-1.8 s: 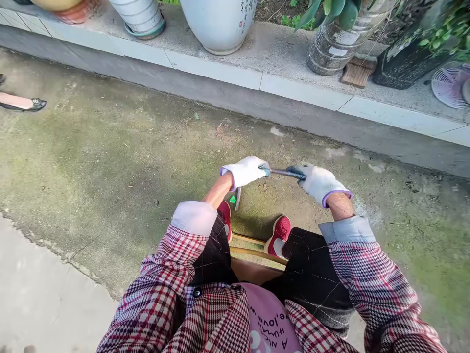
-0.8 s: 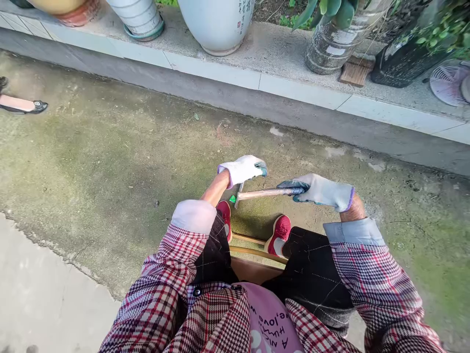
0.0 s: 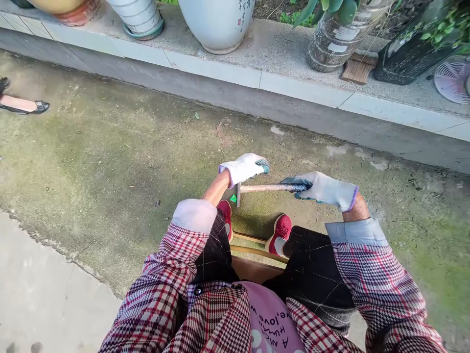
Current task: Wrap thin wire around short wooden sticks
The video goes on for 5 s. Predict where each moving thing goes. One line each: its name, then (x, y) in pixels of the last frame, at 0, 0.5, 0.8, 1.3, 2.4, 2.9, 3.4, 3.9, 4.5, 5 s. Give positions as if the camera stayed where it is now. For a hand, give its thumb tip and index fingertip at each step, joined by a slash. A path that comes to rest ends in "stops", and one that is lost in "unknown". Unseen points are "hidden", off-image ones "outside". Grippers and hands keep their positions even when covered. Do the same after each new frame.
wire-wrapped wooden stick: (274, 187) (281, 172) (276, 188) (281, 150) (279, 178) (281, 156) (277, 170) (273, 187) (279, 174) (279, 158)
left hand: (265, 171)/(265, 174) (267, 178)/(266, 180) (262, 176)/(263, 178) (276, 173)/(276, 177) (266, 175)/(264, 179) (277, 183)/(276, 185) (268, 170)/(267, 173) (263, 170)/(262, 174) (263, 170)/(262, 174) (274, 178)/(273, 182)
right hand: (299, 194)/(282, 184) (296, 181)/(286, 172) (304, 194)/(288, 189) (292, 176)/(287, 158) (297, 184)/(286, 179) (296, 174)/(289, 160) (293, 186)/(283, 173) (297, 191)/(284, 188) (299, 182)/(290, 178) (294, 175)/(288, 161)

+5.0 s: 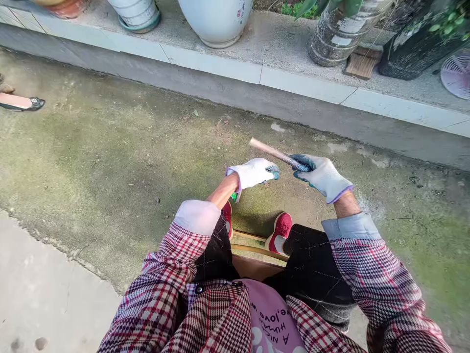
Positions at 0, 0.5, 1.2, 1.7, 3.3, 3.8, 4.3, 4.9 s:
wire-wrapped wooden stick: (281, 156) (280, 158) (269, 163) (264, 150) (270, 144) (264, 159) (267, 159) (265, 190)
left hand: (275, 176)/(274, 180) (264, 158)/(266, 157) (284, 148)/(275, 162) (264, 133)/(269, 141) (265, 136)/(267, 139) (271, 153)/(272, 142) (278, 157)/(285, 150) (254, 196)/(251, 191)
right hand: (295, 173)/(289, 158) (297, 182)/(289, 167) (290, 156)/(284, 144) (276, 157)/(278, 160) (270, 162)/(268, 166) (275, 166)/(274, 170) (261, 167)/(268, 170) (289, 171)/(287, 171)

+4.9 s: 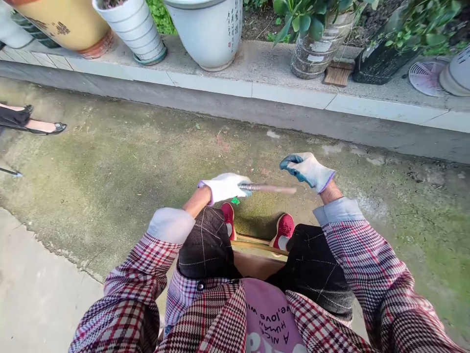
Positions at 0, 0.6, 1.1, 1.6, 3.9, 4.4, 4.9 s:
wire-wrapped wooden stick: (261, 187) (256, 218) (246, 202) (242, 186) (254, 191) (262, 187) (267, 222)
wire-wrapped wooden stick: (249, 192) (249, 192) (249, 192) (249, 192) hidden (262, 205) (261, 204)
left hand: (251, 192)/(248, 189) (242, 225)/(240, 217) (237, 212)/(229, 209) (236, 199)/(231, 197) (261, 196)/(265, 197) (254, 206)/(257, 201) (247, 206)/(251, 206)
right hand: (280, 168)/(279, 169) (280, 205)/(275, 205) (259, 213)/(258, 214) (259, 210)/(257, 209) (262, 210)/(262, 205) (269, 208)/(266, 197) (288, 233)/(279, 225)

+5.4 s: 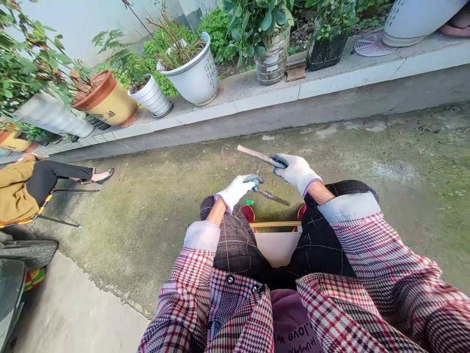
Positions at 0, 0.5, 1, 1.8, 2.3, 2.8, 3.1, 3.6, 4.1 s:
wire-wrapped wooden stick: (264, 158) (267, 193) (270, 160) (260, 152) (281, 130) (290, 125) (287, 142) (303, 130) (271, 148)
wire-wrapped wooden stick: (272, 197) (265, 203) (259, 209) (269, 199) (245, 189) (227, 158) (218, 161) (196, 166) hidden
left hand: (258, 184)/(263, 183) (244, 180)/(248, 179) (255, 176)/(258, 176) (260, 183)/(263, 187) (230, 154)/(256, 164) (236, 160)/(232, 157) (220, 152)/(223, 154) (192, 156)/(208, 153) (226, 158)/(228, 155)
right hand: (275, 171)/(271, 161) (290, 198)/(279, 194) (284, 169)/(280, 162) (269, 170)/(265, 157) (285, 152)/(286, 140) (293, 149)/(296, 140) (287, 158)/(291, 152) (301, 147)/(306, 143) (277, 165)/(278, 154)

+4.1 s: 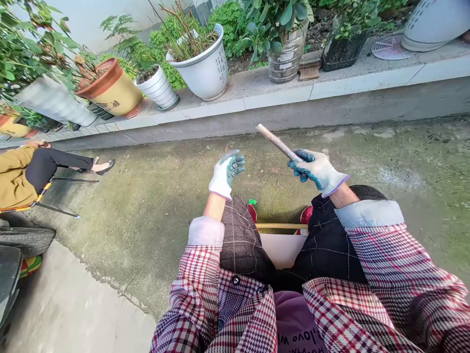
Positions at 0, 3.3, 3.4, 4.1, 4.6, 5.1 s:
wire-wrapped wooden stick: (283, 148) (269, 175) (274, 156) (275, 160) (276, 162) (266, 165)
left hand: (236, 156)/(238, 153) (264, 175)/(264, 175) (267, 176)/(267, 175) (260, 177)/(260, 177) (269, 183)/(272, 180) (260, 179)/(262, 179)
right hand: (289, 166)/(290, 155) (292, 187)/(279, 177) (286, 175)/(280, 163) unknown

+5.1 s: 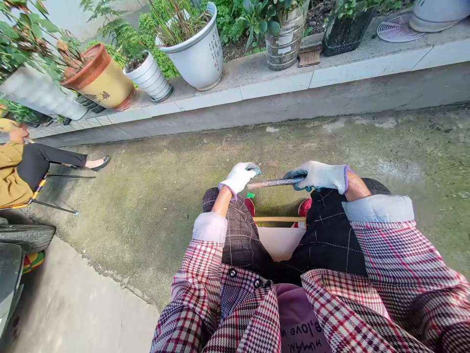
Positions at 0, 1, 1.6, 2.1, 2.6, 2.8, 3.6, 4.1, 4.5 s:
wire-wrapped wooden stick: (264, 157) (244, 163) (243, 165) (176, 190) (135, 213) (165, 192) (244, 173) (245, 169) (253, 167)
wire-wrapped wooden stick: hidden hidden (295, 199) (296, 202) (308, 171) (305, 180) (325, 175) (318, 174) (318, 174)
left hand: (258, 173)/(260, 173) (252, 151)/(250, 151) (247, 154)/(251, 156) (173, 176)/(178, 178) (127, 199)/(133, 203) (164, 179)/(169, 179) (244, 154)/(249, 159) (239, 155)/(242, 156) (237, 149)/(247, 148)

